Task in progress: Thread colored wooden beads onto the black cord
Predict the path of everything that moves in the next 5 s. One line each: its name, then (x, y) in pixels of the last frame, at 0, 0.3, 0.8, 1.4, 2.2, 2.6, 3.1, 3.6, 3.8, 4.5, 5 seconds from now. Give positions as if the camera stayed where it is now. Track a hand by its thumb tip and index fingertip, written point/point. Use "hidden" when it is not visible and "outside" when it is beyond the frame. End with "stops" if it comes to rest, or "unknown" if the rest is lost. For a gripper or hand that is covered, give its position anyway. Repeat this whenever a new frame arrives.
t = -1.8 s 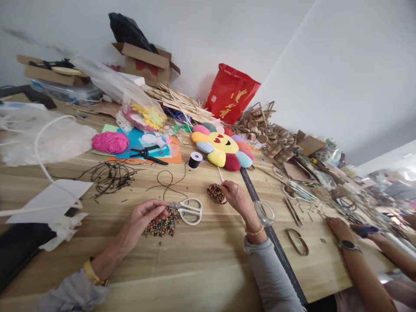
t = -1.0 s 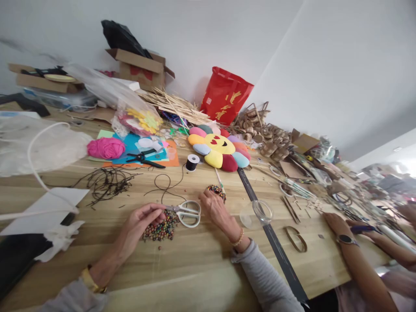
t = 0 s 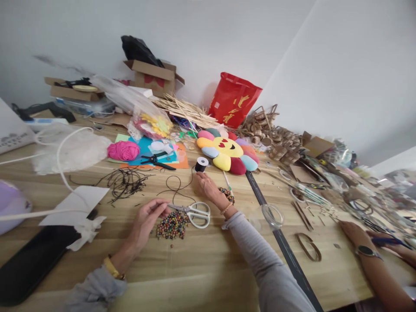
white-handled scissors: (194, 213) (194, 213) (194, 213) (194, 213) (185, 213) (189, 213) (216, 213) (222, 221) stops
left hand: (170, 204)/(170, 203) (169, 204)/(170, 204) (168, 203)/(168, 202) (155, 196)/(154, 195) (163, 198)/(167, 196) (164, 199)/(167, 196) (169, 207)/(174, 199) (177, 219)/(182, 204) (178, 221)/(182, 203) (174, 237)/(179, 211) (171, 224)/(175, 210)

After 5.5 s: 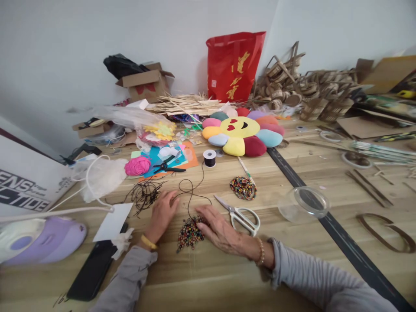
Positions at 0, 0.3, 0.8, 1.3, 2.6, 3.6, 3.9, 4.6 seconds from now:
black cord: (189, 191) (190, 191) (190, 191) (197, 186) stops
left hand: (178, 198)/(179, 194) (179, 196)/(180, 199) (179, 195)/(179, 198) (177, 200)/(174, 196) (190, 215)/(193, 216) (183, 222)/(186, 224) (186, 223)/(188, 224) (196, 231)/(194, 227)
right hand: (200, 225)/(194, 210) (213, 212)/(208, 217) (216, 205)/(212, 210) (224, 184)/(222, 186) (204, 218)/(206, 221) (203, 220)/(207, 224) (203, 222)/(206, 225) (201, 231)/(203, 233)

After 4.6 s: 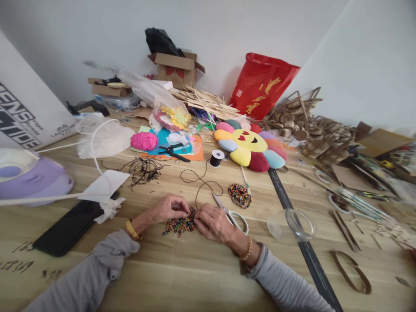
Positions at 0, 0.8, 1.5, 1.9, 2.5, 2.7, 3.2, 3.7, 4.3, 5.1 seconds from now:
left hand: (189, 219)/(187, 215) (189, 220)/(189, 216) (189, 221)/(188, 217) (189, 221)/(188, 216) (190, 219)/(189, 217) (190, 219)/(189, 217) (193, 219)/(189, 219) (194, 216)/(191, 219) (195, 213)/(192, 217) (190, 205)/(190, 207)
right hand: (196, 220)/(196, 222) (196, 219)/(196, 220) (195, 219)/(196, 221) (195, 220)/(196, 222) (194, 220)/(195, 222) (195, 220)/(195, 222) (195, 221)/(194, 221) (197, 219)/(196, 220) (197, 218)/(195, 217) (201, 209)/(199, 208)

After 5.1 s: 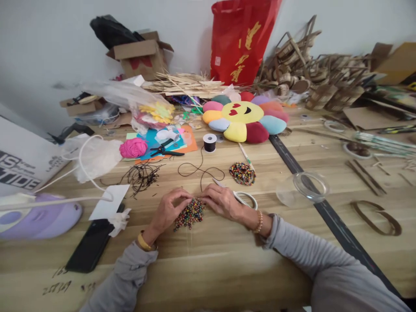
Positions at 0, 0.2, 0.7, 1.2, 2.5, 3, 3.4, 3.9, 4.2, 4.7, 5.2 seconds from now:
left hand: (191, 199)/(193, 201) (191, 198)/(194, 199) (197, 198)/(199, 200) (196, 200)/(198, 204) (196, 201)/(197, 202) (196, 201)/(197, 202) (196, 202)/(198, 203) (198, 204)/(198, 205) (199, 204)/(198, 207) (192, 197)/(190, 202) (195, 201)/(194, 204)

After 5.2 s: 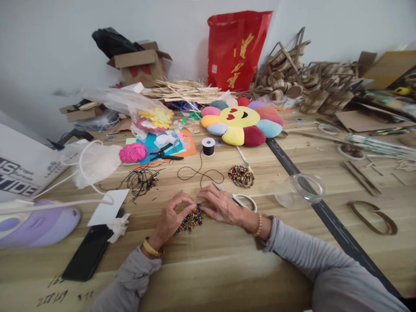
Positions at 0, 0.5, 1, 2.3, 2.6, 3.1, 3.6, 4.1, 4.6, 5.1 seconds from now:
right hand: (202, 207)/(198, 199) (201, 209)/(201, 209) (201, 206)/(200, 207) (201, 204)/(201, 205) (202, 204)/(200, 205) (202, 205)/(201, 207) (202, 206)/(201, 208) stops

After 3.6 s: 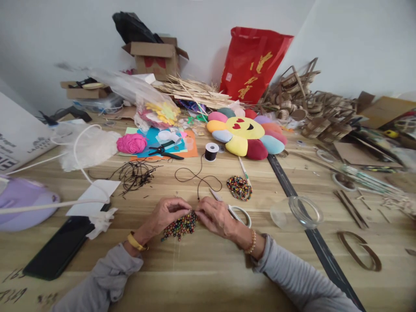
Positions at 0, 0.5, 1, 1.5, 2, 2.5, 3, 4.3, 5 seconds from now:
left hand: (190, 213)/(191, 212) (190, 213)/(191, 213) (191, 213)/(191, 214) (192, 215)/(190, 216) (192, 215)/(189, 217) (193, 214)/(189, 219) (190, 209)/(187, 213) (196, 212)/(198, 212) (200, 213)/(200, 215)
right hand: (197, 213)/(196, 214) (197, 214)/(196, 216) (196, 214)/(196, 217) (195, 215)/(195, 217) (195, 217)/(194, 217) (195, 217)/(193, 217) (206, 210)/(196, 200) (201, 204)/(199, 207) (200, 204)/(198, 207)

